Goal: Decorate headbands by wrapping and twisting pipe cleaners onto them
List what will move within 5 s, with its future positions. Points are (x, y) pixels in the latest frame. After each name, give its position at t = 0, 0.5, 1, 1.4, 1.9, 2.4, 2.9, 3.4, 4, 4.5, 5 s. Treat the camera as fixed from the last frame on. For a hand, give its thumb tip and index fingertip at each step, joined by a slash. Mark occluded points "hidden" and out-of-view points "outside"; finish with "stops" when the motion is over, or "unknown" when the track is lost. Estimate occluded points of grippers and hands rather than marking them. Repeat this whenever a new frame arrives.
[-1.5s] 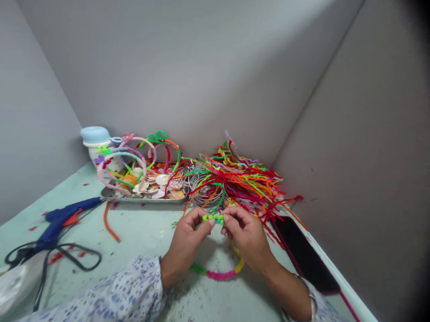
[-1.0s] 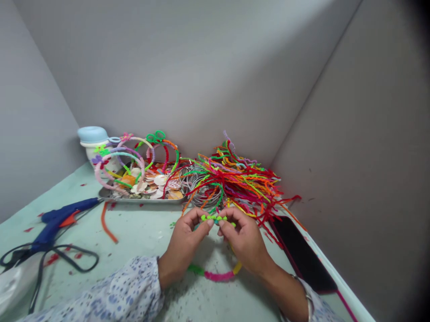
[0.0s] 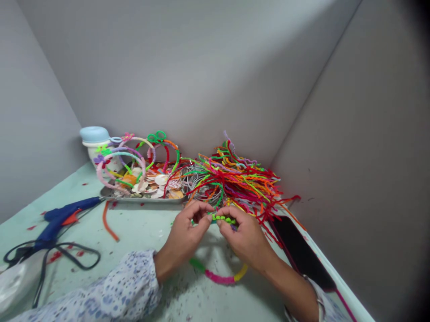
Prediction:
multicolored pipe-cleaner headband with green decoration: (218, 220) (221, 224) (221, 227) stops
left hand: (210, 215)/(214, 213) (211, 220)/(213, 224) (212, 221)/(213, 228) (215, 222)/(214, 228) (211, 226)/(213, 228) (212, 229)/(211, 231) (214, 227)/(212, 231) (213, 226)/(213, 230) (211, 224)/(213, 225) (214, 224)/(217, 224) (217, 227)/(216, 224)
right hand: (222, 222)/(214, 218) (222, 226)/(213, 223) (221, 229)/(214, 228) (223, 228)/(216, 226) (220, 229)/(213, 227) (221, 229)/(214, 228) (222, 230)/(214, 228) (223, 229)/(214, 228) (223, 226)/(216, 226) (223, 231)/(216, 222) (223, 232)/(219, 228)

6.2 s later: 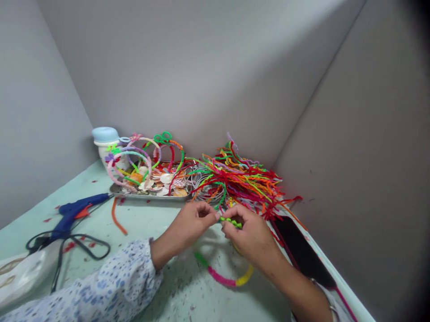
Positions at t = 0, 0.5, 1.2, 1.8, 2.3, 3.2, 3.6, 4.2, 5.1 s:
multicolored pipe-cleaner headband with green decoration: (224, 221) (224, 221) (223, 221) (222, 221) (222, 221) (222, 209) (221, 214) (221, 215) (221, 222)
left hand: (220, 215)/(218, 221) (218, 217)/(218, 220) (215, 217)/(218, 220) (216, 215)/(221, 220) (218, 214)/(225, 221) (218, 212)/(219, 211) (220, 217)/(219, 221) (221, 220)/(222, 219) (221, 224)/(223, 229)
right hand: (228, 223)/(222, 219) (227, 224)/(221, 219) (226, 224)/(221, 219) (227, 225)/(223, 222) (227, 224)/(225, 219) (227, 217)/(225, 208) (225, 217)/(221, 211) (223, 217)/(224, 214) (220, 220)/(215, 218)

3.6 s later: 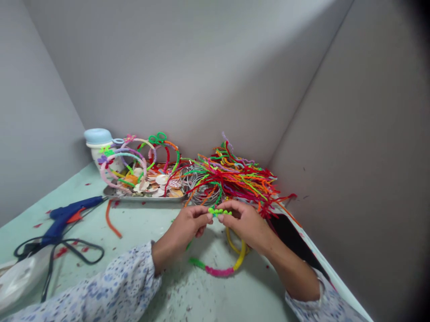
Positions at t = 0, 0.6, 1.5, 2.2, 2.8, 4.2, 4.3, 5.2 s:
multicolored pipe-cleaner headband with green decoration: (217, 213) (217, 215) (217, 221) (226, 223) (213, 209) (220, 238) (218, 234) (212, 229)
left hand: (215, 217)/(214, 220) (217, 219)/(218, 218) (216, 223)/(218, 228) (218, 224)/(218, 225) (209, 212)/(204, 219) (214, 239)/(213, 245) (214, 235)/(211, 244) (207, 229)/(210, 243)
right hand: (220, 216)/(217, 211) (219, 217)/(219, 213) (215, 219)/(211, 218) (235, 195)/(228, 197) (226, 209)/(221, 212) (203, 202)/(200, 206) (211, 202)/(208, 207) (214, 222)/(203, 221)

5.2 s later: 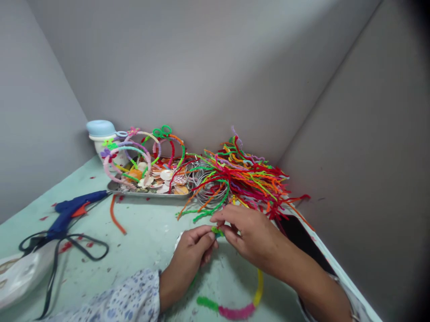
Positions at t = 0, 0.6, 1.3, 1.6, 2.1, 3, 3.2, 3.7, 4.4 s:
multicolored pipe-cleaner headband with green decoration: (220, 233) (218, 233) (220, 234) (221, 232) (218, 234) (224, 230) (224, 227) (222, 221) (219, 224)
left hand: (215, 233)/(218, 247) (217, 231)/(216, 248) (219, 233)/(218, 249) (221, 233)/(222, 241) (221, 234)/(222, 243) (218, 229)/(217, 228) (216, 226)/(216, 224) (218, 224)/(217, 218) (220, 226)/(220, 230)
right hand: (223, 226)/(211, 224) (224, 227)/(215, 231) (224, 223)/(208, 214) (224, 228)/(218, 230) (221, 231)/(217, 234) (235, 224)/(222, 214) (238, 231)/(229, 226) (234, 234)/(232, 230) (219, 221)/(217, 224)

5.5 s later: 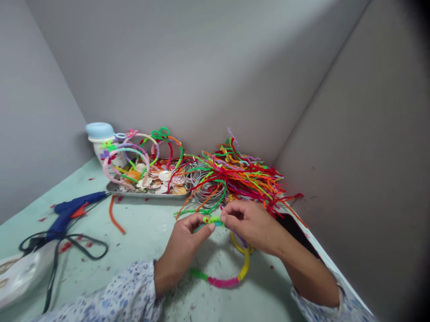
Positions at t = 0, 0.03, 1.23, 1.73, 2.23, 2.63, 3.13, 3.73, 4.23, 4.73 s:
multicolored pipe-cleaner headband with green decoration: (216, 222) (216, 222) (215, 218) (216, 218) (213, 213) (209, 216) (206, 216) (205, 217) stops
left hand: (216, 224)/(215, 226) (217, 225)/(215, 227) (212, 220)/(211, 224) (213, 221)/(210, 224) (208, 216)/(206, 220) (216, 223)/(209, 232) (215, 218)/(210, 230) (213, 218)/(209, 232) (215, 222)/(219, 226) (215, 222)/(218, 227)
right hand: (223, 218)/(223, 225) (223, 218)/(224, 226) (234, 223)/(231, 229) (236, 220)/(236, 230) (231, 222)/(229, 222) (226, 220)/(225, 221) (221, 216)/(219, 218) (219, 216)/(218, 219) (228, 220)/(223, 222) (227, 218)/(221, 222)

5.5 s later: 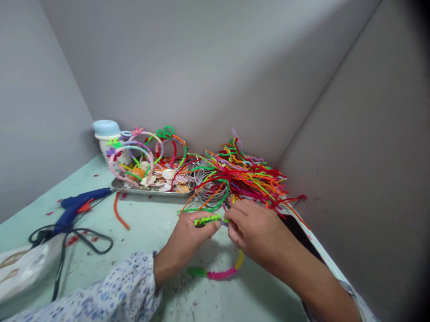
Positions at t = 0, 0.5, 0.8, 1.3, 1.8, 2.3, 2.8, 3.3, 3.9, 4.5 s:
left hand: (221, 223)/(220, 231) (219, 221)/(225, 220) (221, 222)/(225, 223) (220, 223)/(223, 227) (218, 225)/(225, 233) (218, 221)/(223, 222) (219, 221)/(225, 222) (219, 220)/(225, 219) (219, 220)/(224, 224) (219, 223)/(223, 230)
right hand: (235, 220)/(230, 226) (231, 216)/(228, 224) (232, 215)/(231, 224) (233, 219)/(228, 222) (233, 221)/(232, 231) (230, 212)/(226, 216) (227, 218)/(226, 219) (227, 217)/(225, 219) (233, 214)/(225, 217) (228, 217)/(227, 223)

